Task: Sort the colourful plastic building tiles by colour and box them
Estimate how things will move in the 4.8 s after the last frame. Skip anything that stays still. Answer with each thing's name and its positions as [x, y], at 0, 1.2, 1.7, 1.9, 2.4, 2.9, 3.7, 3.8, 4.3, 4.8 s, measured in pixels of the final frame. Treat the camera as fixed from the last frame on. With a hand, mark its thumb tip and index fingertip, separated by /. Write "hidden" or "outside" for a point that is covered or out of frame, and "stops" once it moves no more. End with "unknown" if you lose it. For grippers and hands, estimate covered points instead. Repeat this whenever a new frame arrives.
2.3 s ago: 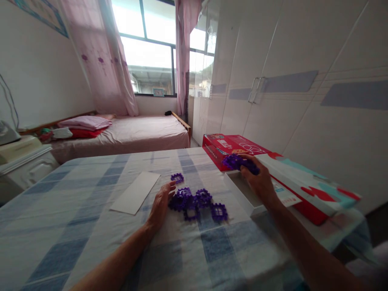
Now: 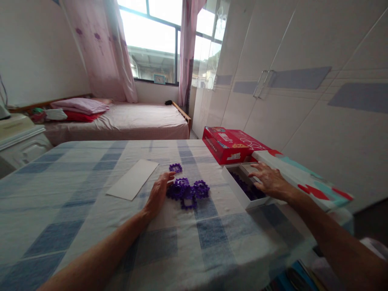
bunch of purple tiles: [187, 190] [187, 190] [183, 187] [177, 189] [179, 179] [235, 158] [248, 181] [245, 179] [246, 185] [246, 185]
right hand: [256, 182]/[249, 178] [199, 197]/[195, 179] [193, 183]/[189, 174] [174, 200]/[175, 177] [182, 185]/[178, 171] [234, 160]/[239, 153] [250, 186]/[247, 183] [247, 184]/[245, 181] [245, 181]/[240, 177] [189, 202]/[187, 191]

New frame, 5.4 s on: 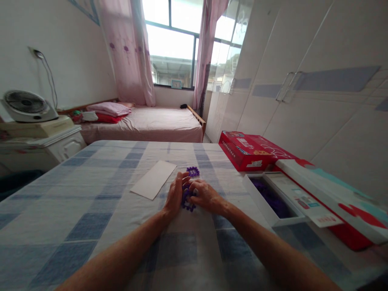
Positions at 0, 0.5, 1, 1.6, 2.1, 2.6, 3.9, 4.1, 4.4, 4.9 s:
white printed card lid: [153, 179] [153, 179] [153, 179] [153, 179] [153, 179] [160, 175] [276, 189] [274, 193] [269, 191] [275, 198]
small white box for purple tiles: [273, 200] [273, 200] [273, 200] [273, 200] [273, 200] [273, 200] [268, 200] [267, 202] [268, 207] [268, 207]
purple square tile: [189, 201] [192, 174] [215, 170] hidden hidden hidden hidden hidden hidden hidden
purple square tile: [193, 171] [194, 171] [215, 170] hidden hidden hidden hidden hidden hidden hidden
purple square tile: [187, 194] [192, 174] [215, 170] hidden hidden hidden hidden hidden hidden hidden
left hand: [179, 173]/[189, 174] [176, 172]/[183, 171] [177, 173]/[185, 172] [184, 175]/[189, 173] [176, 173]/[171, 167] [162, 185]/[151, 173] [291, 196]/[290, 220] [287, 196]/[286, 227] [268, 195]/[265, 210] [205, 184]/[206, 184]
right hand: [190, 200]/[190, 196] [194, 171]/[195, 170] [220, 170]/[216, 164] [275, 187]/[266, 177] [302, 211]/[303, 196] [297, 204]/[295, 191] [279, 217]/[279, 190] [277, 218]/[274, 191] [270, 207]/[272, 190] [247, 167]/[244, 167]

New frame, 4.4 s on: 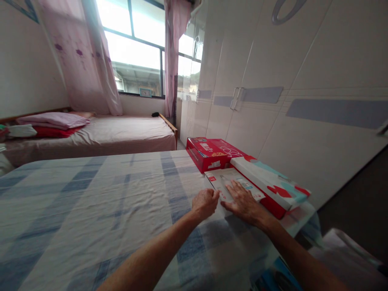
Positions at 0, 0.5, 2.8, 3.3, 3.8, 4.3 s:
left hand: [219, 190]/[218, 204] [164, 192]/[167, 192] [210, 257]/[214, 248] [209, 257]/[215, 248] unknown
right hand: [222, 200]/[225, 185] [203, 169]/[203, 169] [99, 250]/[108, 253] [100, 249]/[109, 252] stops

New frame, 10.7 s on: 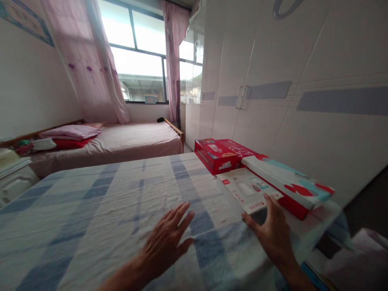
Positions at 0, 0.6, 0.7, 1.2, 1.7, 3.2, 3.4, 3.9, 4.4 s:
white printed card lid: [242, 191] [240, 190] [241, 189] [232, 191] [219, 195] [160, 191] [158, 192] [153, 194] [150, 192]
small white box for purple tiles: [241, 200] [238, 199] [239, 198] [231, 200] [219, 204] outside [24, 239] outside [33, 214]
bunch of purple tiles: hidden hidden hidden hidden hidden [28, 248] [47, 254] stops
left hand: [189, 238]/[194, 216] [172, 221]/[177, 212] [172, 222]/[176, 213] [173, 223]/[176, 216] [174, 221]/[179, 212] outside/[10, 230] [19, 226]/[18, 221] outside outside/[43, 208]
right hand: [246, 210]/[264, 193] [241, 210]/[259, 194] [241, 210]/[258, 194] [228, 209]/[244, 191] [221, 210]/[226, 193] [159, 205]/[162, 204] [157, 204]/[159, 207] [152, 202]/[153, 209] [148, 207]/[149, 210]

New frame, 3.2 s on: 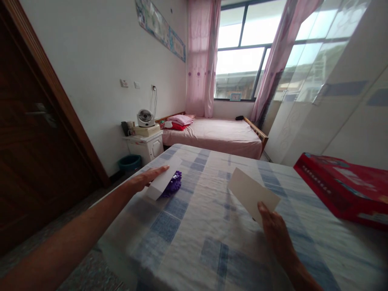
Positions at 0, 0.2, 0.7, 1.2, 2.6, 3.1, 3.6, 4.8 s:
white printed card lid: [253, 195] [252, 195] [249, 195] [247, 191] hidden [213, 158] [194, 151] [194, 151]
small white box for purple tiles: [162, 181] [170, 177] [167, 167] [179, 166] [217, 200] [212, 166] [192, 157] [192, 157]
bunch of purple tiles: [173, 184] [177, 192] stops
left hand: [168, 166]/[170, 170] [176, 170]/[171, 166] [170, 162]/[165, 153] [175, 161]/[185, 165] [219, 188]/[234, 191] [226, 204]/[226, 197] [228, 204]/[229, 197] [236, 207]/[232, 201]
right hand: [256, 210]/[253, 209] [255, 208]/[251, 210] [255, 203]/[246, 209] [251, 207]/[244, 208] unknown

